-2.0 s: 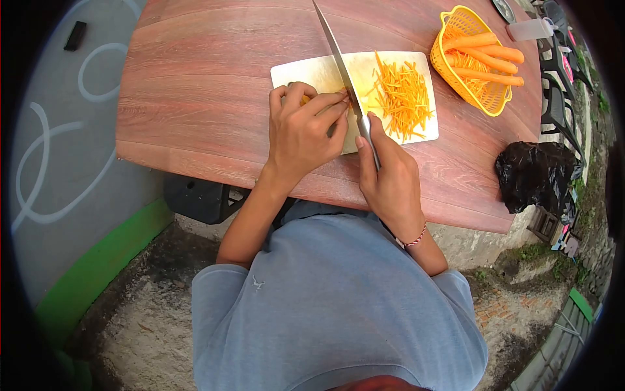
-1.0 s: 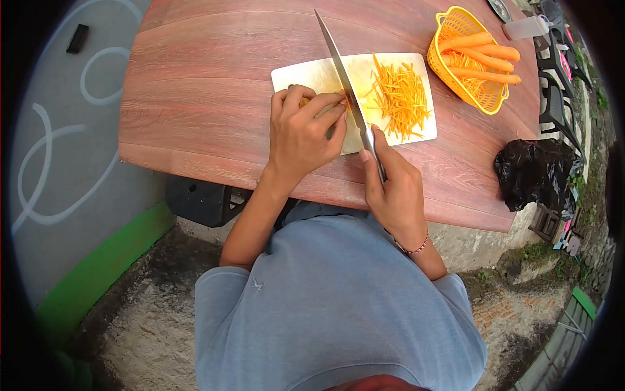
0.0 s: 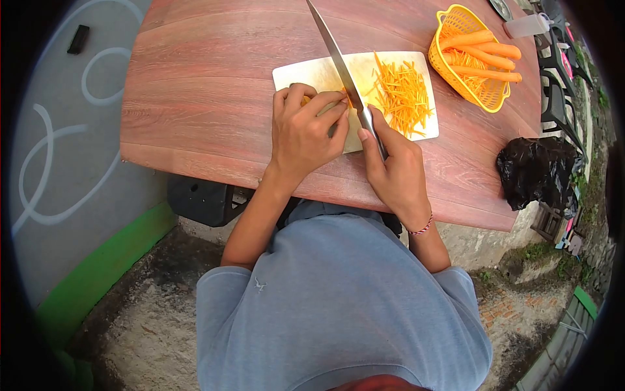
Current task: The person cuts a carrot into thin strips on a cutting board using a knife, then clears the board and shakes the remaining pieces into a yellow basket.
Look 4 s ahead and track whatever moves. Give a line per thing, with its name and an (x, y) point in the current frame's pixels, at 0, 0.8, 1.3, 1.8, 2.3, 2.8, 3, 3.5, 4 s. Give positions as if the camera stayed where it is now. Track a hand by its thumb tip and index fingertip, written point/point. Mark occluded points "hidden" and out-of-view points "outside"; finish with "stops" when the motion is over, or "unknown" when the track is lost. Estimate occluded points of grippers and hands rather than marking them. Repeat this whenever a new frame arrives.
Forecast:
large kitchen knife: (347, 80) (342, 65) (349, 80) (348, 90) (348, 71) (350, 87) (350, 88) (339, 69) (359, 77)
right hand: (363, 134)/(370, 110) (354, 104)/(361, 85) (365, 135)/(371, 114) (359, 147)/(369, 119) (362, 115)/(367, 96) (365, 140)/(370, 116) (364, 142)/(370, 118) (350, 106)/(358, 88) (373, 128)/(377, 110)

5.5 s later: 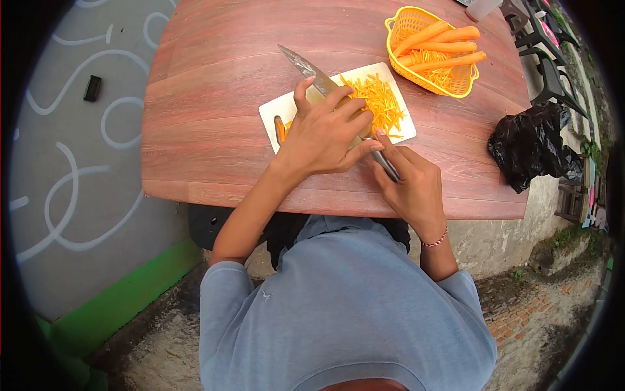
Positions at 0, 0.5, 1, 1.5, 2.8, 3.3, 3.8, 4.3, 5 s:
large kitchen knife: (328, 90) (351, 105) (334, 112) (335, 117) (327, 113) (326, 118) (314, 97) (323, 110) (326, 118)
thin carrot slice: (281, 130) (281, 130) (285, 133) (274, 129) (324, 124) stops
left hand: (377, 144)/(364, 117) (287, 125)/(284, 111) (287, 140)/(279, 132) (279, 134)/(273, 129) (322, 140)/(323, 130) stops
right hand: (373, 164)/(372, 131) (372, 158)/(380, 123) (358, 161)/(363, 133) (357, 163)/(363, 136) (348, 155)/(350, 131) (349, 164)/(350, 140) (333, 132)/(336, 112) (344, 149)/(346, 128) (339, 162)/(344, 135)

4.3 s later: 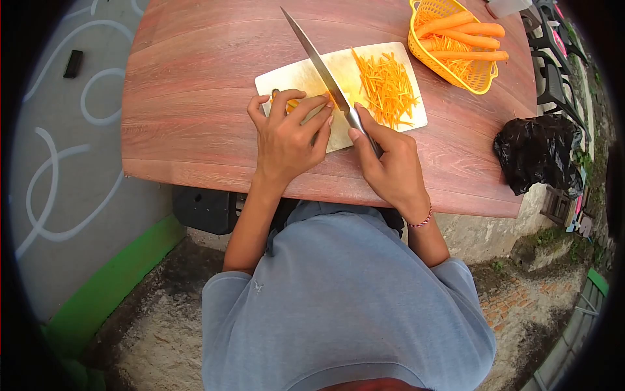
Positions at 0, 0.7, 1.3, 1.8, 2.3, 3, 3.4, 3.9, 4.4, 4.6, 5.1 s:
large kitchen knife: (332, 87) (335, 97) (337, 74) (331, 89) (320, 70) (330, 86) (330, 86) (334, 88) stops
right hand: (354, 134)/(356, 110) (347, 148)/(354, 118) (353, 119)/(358, 95) (350, 140)/(353, 114) (336, 110)/(341, 87) (348, 134)/(352, 110) (348, 134)/(353, 109) (352, 137)/(357, 112) stops

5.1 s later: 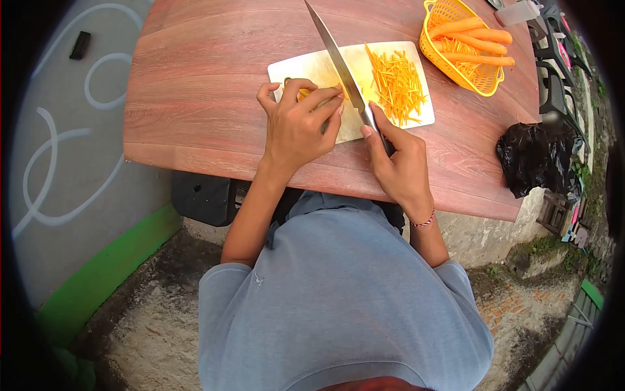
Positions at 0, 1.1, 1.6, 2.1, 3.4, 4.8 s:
large kitchen knife: (348, 80) (361, 78) (351, 82) (359, 86) (350, 84) (385, 121)
right hand: (367, 130)/(372, 108) (374, 126)/(380, 106) (369, 127)/(374, 104) (375, 129)/(378, 111) (370, 133)/(373, 113) (415, 170)/(416, 145)

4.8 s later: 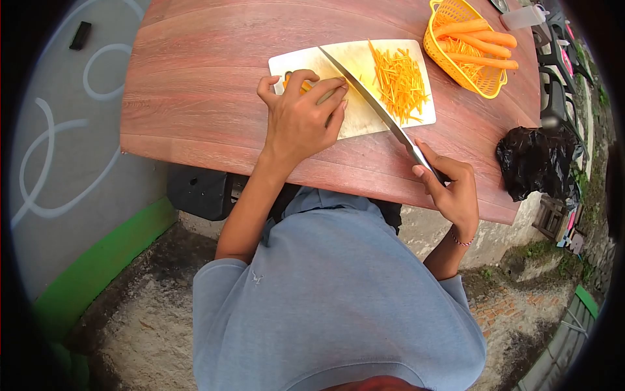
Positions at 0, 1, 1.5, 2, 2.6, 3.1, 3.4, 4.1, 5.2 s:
large kitchen knife: (386, 118) (395, 86) (366, 87) (369, 89) (365, 96) (360, 93) (356, 95) (360, 76) (343, 64)
stacked carrot slices: (307, 86) (307, 86) (312, 93) (347, 77) (344, 83) stops
left hand: (339, 104)/(342, 92) (302, 96)/(304, 80) (305, 90)/(300, 84) (335, 77)/(340, 73) (343, 95)/(338, 82) (340, 93)/(342, 84) stops
right hand: (415, 169)/(416, 144) (409, 135)/(411, 112) (386, 139)/(388, 116) (389, 136)/(389, 115) (385, 145)/(387, 124) (379, 142)/(382, 121) (368, 147)/(375, 116) (377, 120)/(381, 100) (357, 109)/(364, 85)

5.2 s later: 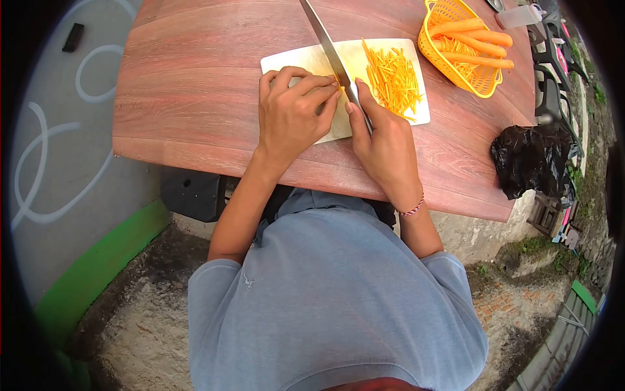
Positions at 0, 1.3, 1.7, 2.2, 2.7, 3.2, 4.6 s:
large kitchen knife: (336, 64) (333, 71) (357, 79) (341, 87) (336, 64) (341, 77) (340, 75)
right hand: (350, 110)/(358, 85) (342, 113)/(351, 86) (371, 123)/(375, 102) (351, 139)/(360, 109) (347, 114)/(353, 86) (358, 129)/(362, 106) (359, 123)/(362, 100)

